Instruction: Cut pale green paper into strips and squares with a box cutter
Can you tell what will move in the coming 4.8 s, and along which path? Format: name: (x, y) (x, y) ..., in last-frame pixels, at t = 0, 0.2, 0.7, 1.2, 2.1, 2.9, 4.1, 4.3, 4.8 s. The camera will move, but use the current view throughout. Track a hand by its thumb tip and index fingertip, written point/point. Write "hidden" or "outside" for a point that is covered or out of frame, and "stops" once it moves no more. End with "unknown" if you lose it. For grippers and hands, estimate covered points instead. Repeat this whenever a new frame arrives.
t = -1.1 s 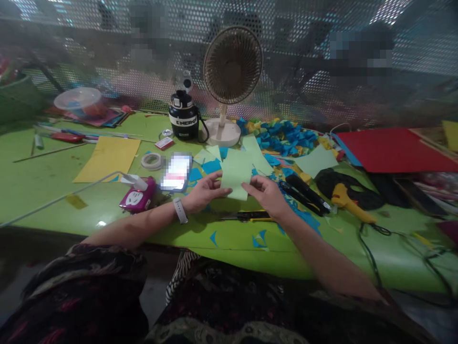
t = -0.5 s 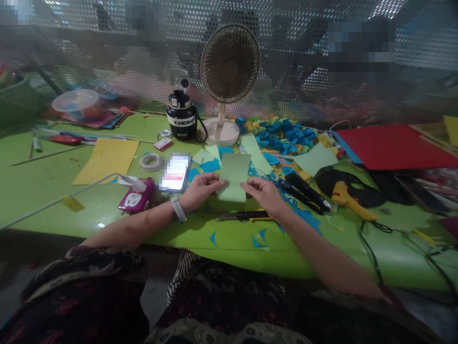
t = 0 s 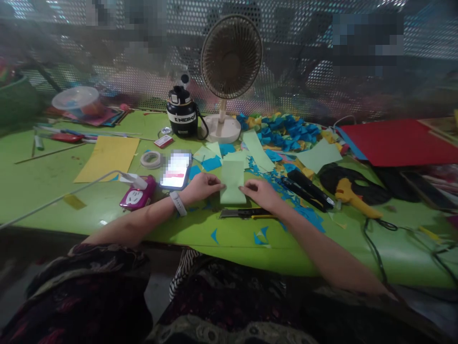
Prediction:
left hand: (225, 186)/(219, 191) (222, 189)/(216, 193) (221, 190)/(216, 193) (236, 208)/(238, 198) (243, 233)/(240, 205) (233, 242)/(234, 206) (224, 204)/(218, 202) (223, 204)/(217, 202) (224, 198)/(218, 196)
right hand: (236, 187)/(245, 193) (237, 190)/(243, 195) (237, 190)/(241, 195) (239, 192)/(241, 195) (239, 199)/(250, 207) (234, 227)/(235, 202) (230, 210)/(239, 206) (237, 214)/(251, 207) (229, 205)/(249, 204)

